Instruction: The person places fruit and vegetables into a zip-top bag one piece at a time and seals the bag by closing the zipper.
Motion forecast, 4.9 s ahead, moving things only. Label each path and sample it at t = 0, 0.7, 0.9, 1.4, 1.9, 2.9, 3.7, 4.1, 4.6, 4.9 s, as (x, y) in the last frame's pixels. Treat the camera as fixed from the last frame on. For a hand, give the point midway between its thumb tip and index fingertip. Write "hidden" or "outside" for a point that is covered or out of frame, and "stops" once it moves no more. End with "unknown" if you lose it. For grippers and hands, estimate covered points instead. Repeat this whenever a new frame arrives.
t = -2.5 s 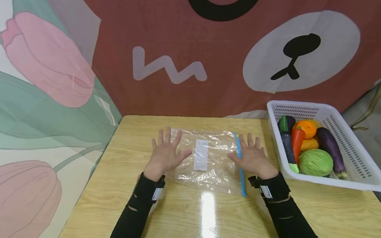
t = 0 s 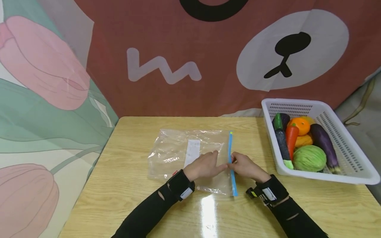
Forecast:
clear zip-top bag with blue zipper: (192, 161) (190, 162) (189, 160) (188, 157) (187, 155) (190, 151) (201, 151) (203, 151) (197, 148) (193, 147)
left hand: (224, 159) (226, 156) (225, 154) (223, 149) (224, 149) (201, 145) (192, 141) (197, 143) (203, 141) (205, 137)
right hand: (231, 165) (223, 165) (222, 163) (223, 158) (223, 159) (229, 152) (233, 150) (236, 148) (228, 147) (241, 136)

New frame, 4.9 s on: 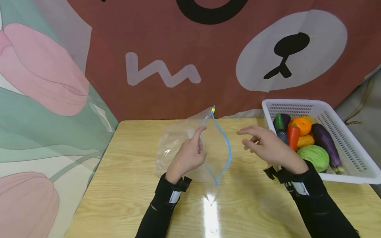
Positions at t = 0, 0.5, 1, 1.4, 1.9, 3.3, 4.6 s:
clear zip-top bag with blue zipper: (194, 150) (191, 153) (188, 153) (187, 155) (185, 155) (185, 156) (188, 157)
dark eggplant with light green stem: (282, 137) (282, 137) (282, 137) (282, 137) (287, 148) (290, 130) (216, 156)
right hand: (243, 138) (272, 125) (287, 125) (288, 128) (281, 129) (289, 110) (216, 149)

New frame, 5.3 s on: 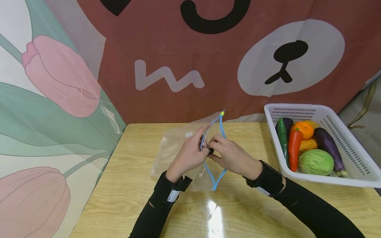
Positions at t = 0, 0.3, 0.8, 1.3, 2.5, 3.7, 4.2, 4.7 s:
dark eggplant with light green stem: (210, 150) (203, 158) stops
red chili pepper: (295, 147) (295, 147) (295, 147) (295, 147) (296, 122) (227, 130) (216, 138) (216, 142)
right hand: (209, 155) (211, 150) (251, 117) (289, 125) (304, 110) (235, 126) (219, 139) (216, 144)

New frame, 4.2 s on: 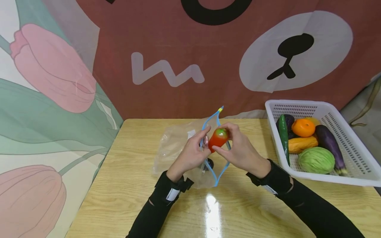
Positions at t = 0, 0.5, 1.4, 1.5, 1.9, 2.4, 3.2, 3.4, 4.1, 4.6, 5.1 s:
red chili pepper: (218, 139) (218, 143) (175, 160) stops
green cucumber: (284, 138) (284, 138) (284, 138) (284, 138) (284, 138) (284, 138) (285, 139) (283, 140) (287, 138) (303, 121) (298, 114)
right hand: (220, 138) (216, 143) (214, 155) (215, 154) (242, 127) (277, 116) (286, 128) (285, 132) (285, 136) (303, 115) (295, 110)

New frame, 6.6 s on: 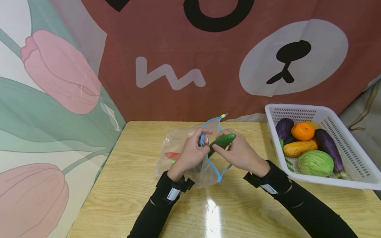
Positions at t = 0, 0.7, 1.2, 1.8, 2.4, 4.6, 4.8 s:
green cucumber: (214, 147) (212, 148) (213, 150) (203, 160) (200, 167) stops
yellow-orange squash: (300, 148) (300, 148) (300, 148) (300, 148) (300, 148) (294, 153) (294, 153)
left hand: (212, 140) (213, 139) (213, 138) (213, 134) (206, 135) (203, 137) (203, 137)
right hand: (216, 146) (211, 150) (211, 152) (210, 150) (228, 136) (289, 153) (288, 153)

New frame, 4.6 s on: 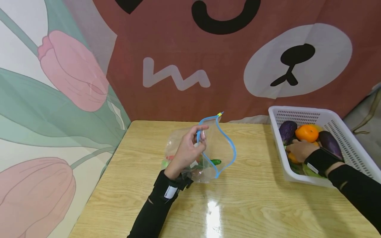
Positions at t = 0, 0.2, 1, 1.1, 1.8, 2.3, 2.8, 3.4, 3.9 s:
yellow-orange squash: (297, 154) (297, 154) (297, 150) (297, 147) (297, 119) (266, 123) (247, 133) (219, 148) (208, 155)
left hand: (208, 135) (208, 135) (206, 135) (206, 135) (208, 135) (211, 135) (213, 135) stops
right hand: (292, 154) (292, 154) (292, 150) (292, 148) (305, 114) (280, 114) (259, 122) (216, 150) (213, 150)

